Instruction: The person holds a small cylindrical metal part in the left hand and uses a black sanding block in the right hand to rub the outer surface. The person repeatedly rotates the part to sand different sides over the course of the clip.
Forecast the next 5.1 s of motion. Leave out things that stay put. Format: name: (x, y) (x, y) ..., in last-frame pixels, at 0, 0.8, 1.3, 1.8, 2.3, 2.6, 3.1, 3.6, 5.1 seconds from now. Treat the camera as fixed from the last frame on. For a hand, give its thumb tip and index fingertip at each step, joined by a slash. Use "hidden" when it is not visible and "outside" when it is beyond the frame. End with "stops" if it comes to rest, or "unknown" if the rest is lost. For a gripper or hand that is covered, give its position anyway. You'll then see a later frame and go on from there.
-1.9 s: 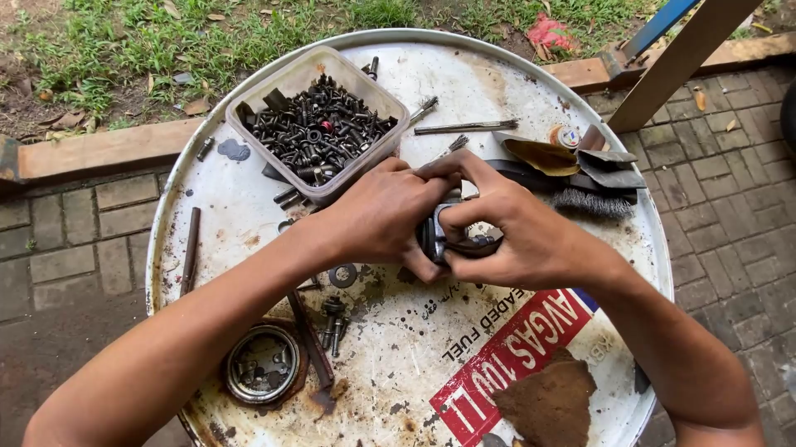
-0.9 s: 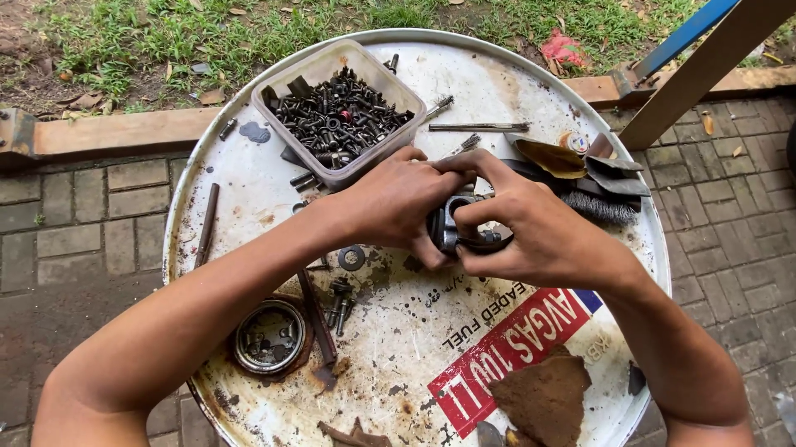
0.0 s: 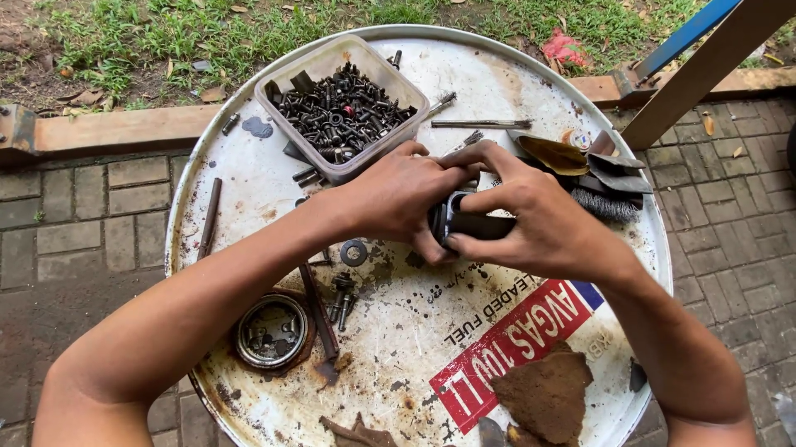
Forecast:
black sanding pad: (480, 226) (501, 202) (482, 216) (481, 219) (494, 217) (493, 231) (493, 222) (481, 226) (522, 220)
right hand: (452, 250)/(445, 231) (471, 214)/(456, 204) (461, 236)/(464, 213) (459, 247)/(444, 199) (476, 244)/(468, 215) (469, 261)/(441, 193) (467, 248)/(448, 203) (455, 250)/(435, 197) (498, 234)/(487, 230)

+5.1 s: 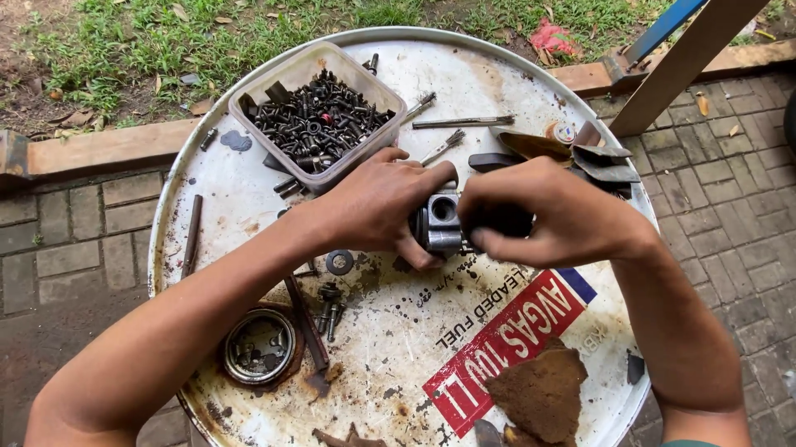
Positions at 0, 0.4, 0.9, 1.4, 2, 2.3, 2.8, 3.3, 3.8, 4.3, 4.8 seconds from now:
black sanding pad: (500, 221) (476, 235) (464, 237) (469, 234) (470, 229) (470, 232) (469, 232) (468, 225) (469, 227) stops
right hand: (476, 237)/(466, 234) (460, 249)/(454, 234) (452, 245)/(455, 230) (450, 242)/(461, 228) (450, 238)/(468, 228) (453, 242)/(465, 232) (458, 243)/(467, 231) (447, 229)/(456, 233) (449, 232)/(458, 231) (447, 232)/(459, 233) (448, 239)/(456, 238)

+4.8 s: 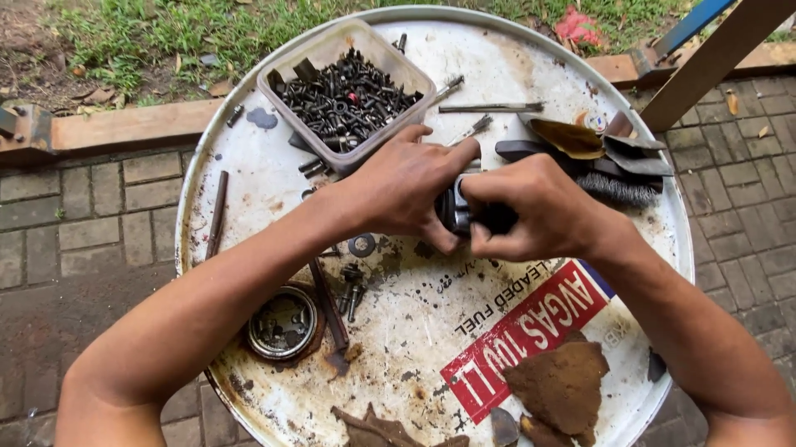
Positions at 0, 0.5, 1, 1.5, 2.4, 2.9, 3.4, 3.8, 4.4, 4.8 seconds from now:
black sanding pad: (495, 217) (494, 210) (495, 220) (545, 154) (507, 210) (495, 212) (508, 205) (505, 202) (512, 203) (521, 205)
right hand: (474, 224)/(483, 222) (473, 213)/(487, 212) (473, 226)/(485, 223) (518, 155)/(516, 151) (493, 227)/(489, 205) (476, 229)/(479, 208) (497, 229)/(494, 211) (487, 229)/(486, 212) (482, 227)/(485, 207) (491, 229)/(475, 202)

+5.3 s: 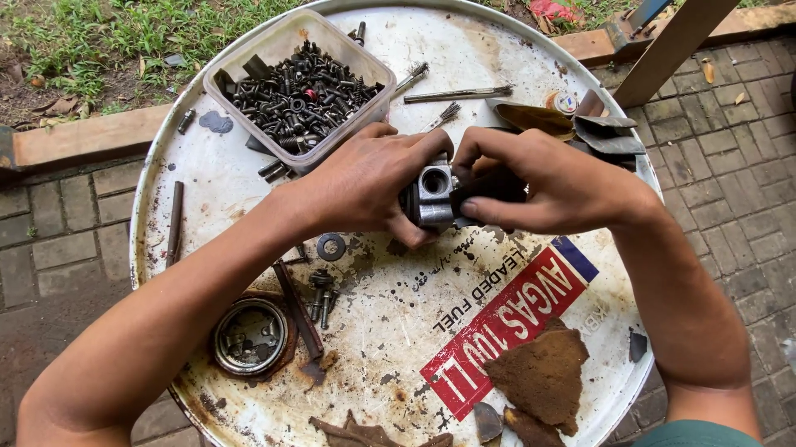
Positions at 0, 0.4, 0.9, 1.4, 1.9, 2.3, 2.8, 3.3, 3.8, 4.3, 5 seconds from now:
black sanding pad: (490, 189) (474, 209) (467, 208) (482, 204) (454, 208) (455, 205) (472, 200) (474, 190) (491, 202) (483, 194) (474, 208)
right hand: (463, 214)/(464, 185) (454, 230)/(461, 211) (448, 226)/(459, 221) (467, 225)/(460, 213) (440, 232)/(451, 201) (439, 229)/(450, 208) (447, 226)/(449, 216) (453, 213)/(454, 206) (495, 211)/(437, 186) (467, 207)/(445, 175) (456, 216)/(449, 196)

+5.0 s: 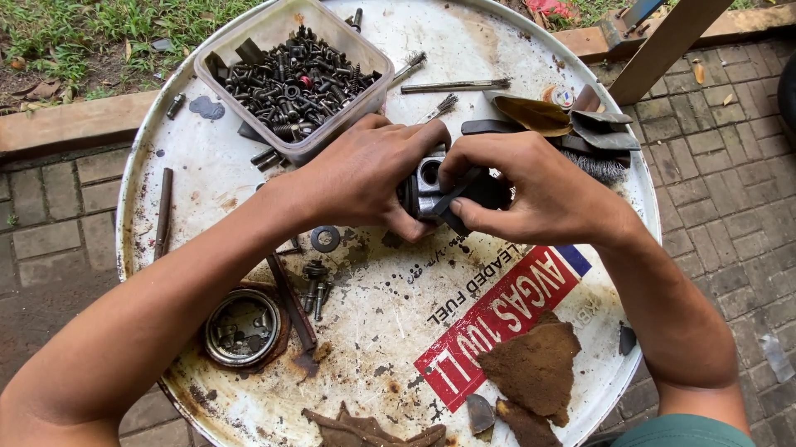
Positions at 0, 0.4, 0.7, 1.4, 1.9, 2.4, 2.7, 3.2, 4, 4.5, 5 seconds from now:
black sanding pad: (473, 199) (477, 196) (469, 210) (463, 209) (480, 200) (466, 208) (465, 212) (453, 214) (490, 206) (473, 213) (484, 197)
left hand: (420, 236)/(433, 162) (417, 234)/(431, 161) (421, 239)/(431, 163) (426, 246)/(429, 163) (423, 244)/(429, 163) (424, 244)/(433, 160) (423, 254)/(432, 155) (422, 252)/(425, 160) (423, 249)/(425, 166) (424, 258)/(424, 164) (424, 251)/(426, 162)
right hand: (455, 207)/(447, 186) (462, 204)/(460, 185) (450, 211)/(453, 190) (451, 215)/(470, 210) (460, 203)/(476, 196) (448, 218)/(468, 202) (454, 217)/(461, 201) (439, 215)/(465, 208) (462, 201)/(493, 200) (453, 215)/(465, 213) (460, 203)/(484, 206)

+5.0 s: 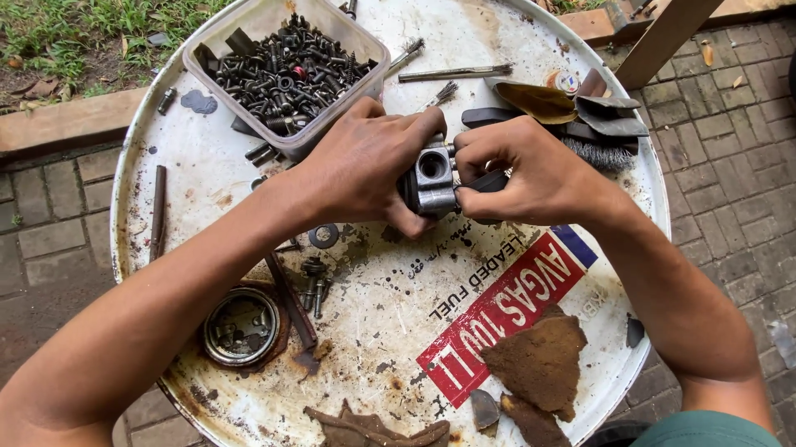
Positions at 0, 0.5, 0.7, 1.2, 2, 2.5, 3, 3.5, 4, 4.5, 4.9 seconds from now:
black sanding pad: (485, 189) (466, 210) (480, 208) (466, 210) (464, 205) (473, 204) (457, 202) (480, 204) (458, 204) (483, 193) (462, 198)
right hand: (460, 195)/(485, 198) (445, 208)/(472, 212) (457, 207)/(486, 213) (443, 213)/(479, 215) (445, 209)/(478, 204) (455, 212)/(495, 201) (440, 214)/(453, 206) (459, 211)/(487, 201) (438, 213)/(459, 203) (454, 211)/(461, 187) (432, 212)/(455, 184)

